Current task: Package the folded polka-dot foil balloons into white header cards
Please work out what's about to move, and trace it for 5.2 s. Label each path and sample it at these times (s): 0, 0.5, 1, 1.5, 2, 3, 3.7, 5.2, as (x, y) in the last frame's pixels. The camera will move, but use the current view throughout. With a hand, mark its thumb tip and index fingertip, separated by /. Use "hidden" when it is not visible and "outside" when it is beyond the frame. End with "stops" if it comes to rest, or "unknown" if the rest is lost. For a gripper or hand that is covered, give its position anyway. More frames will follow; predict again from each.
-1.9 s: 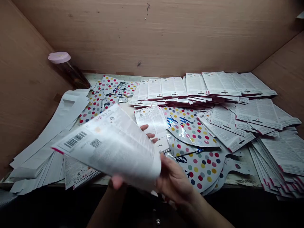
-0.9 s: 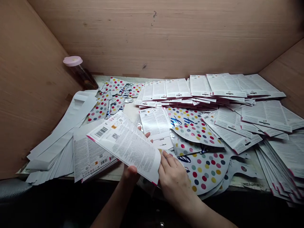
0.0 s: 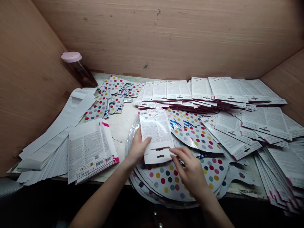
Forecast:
white header card: (156, 136) (156, 136) (155, 136) (156, 135) (155, 133) (149, 135) hidden hidden
right hand: (172, 159)/(164, 154) (167, 146)/(164, 148) (166, 145)/(164, 148) (167, 170)/(167, 165) (165, 148)/(169, 146) (172, 159)/(164, 152) (169, 162)/(163, 156) (186, 156)/(185, 156)

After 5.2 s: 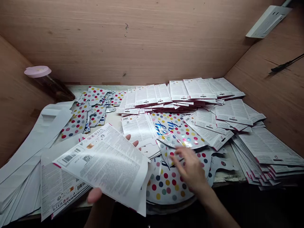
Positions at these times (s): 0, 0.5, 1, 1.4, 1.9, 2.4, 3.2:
white header card: hidden (168, 155) (151, 168) (143, 152) (135, 143) (141, 146) (145, 143)
folded polka-dot foil balloon: (183, 138) (182, 139) (178, 146) (189, 171) (161, 181) hidden hidden
right hand: (170, 157)/(171, 156) (192, 147)/(183, 136) (172, 170)/(173, 148) (202, 191)/(189, 174) (169, 199)/(158, 182) (146, 168)/(137, 152) (153, 159)/(151, 154)

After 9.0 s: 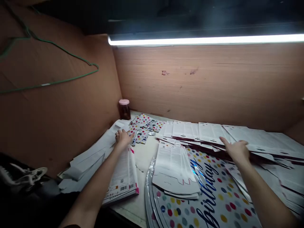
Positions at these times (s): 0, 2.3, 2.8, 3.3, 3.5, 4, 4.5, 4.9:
white header card: (120, 174) hidden hidden (122, 148) (129, 142) (139, 162) (156, 197) (164, 203)
folded polka-dot foil balloon: hidden (128, 139) (134, 137) (138, 139) (143, 137) (153, 139) (218, 185) (218, 197)

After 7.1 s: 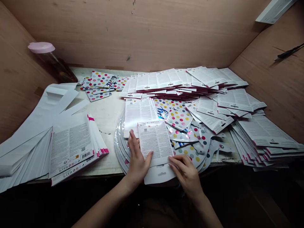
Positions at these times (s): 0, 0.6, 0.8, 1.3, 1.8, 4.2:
white header card: (156, 151) (155, 153) (155, 154) (155, 153) (156, 148) (246, 104)
white header card: (72, 147) (72, 147) (72, 147) (72, 147) (72, 147) (102, 152)
right hand: (176, 164)/(171, 158) (168, 163)/(166, 163) (167, 162)/(167, 165) (167, 160)/(166, 163) (175, 191)/(174, 181) (167, 146)/(164, 151)

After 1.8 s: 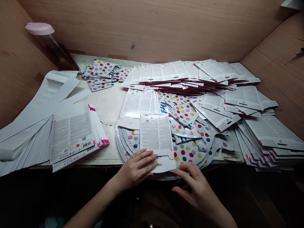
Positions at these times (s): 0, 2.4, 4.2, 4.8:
white header card: (157, 142) (257, 101) stops
white header card: (73, 135) (103, 142) (152, 144) (153, 145)
left hand: (153, 174)/(160, 163) (82, 162)/(121, 116) (149, 145)/(141, 127) (156, 178)/(156, 154)
right hand: (175, 185)/(174, 176) (171, 140)/(167, 145) (171, 155)/(167, 152) (168, 151)/(166, 155)

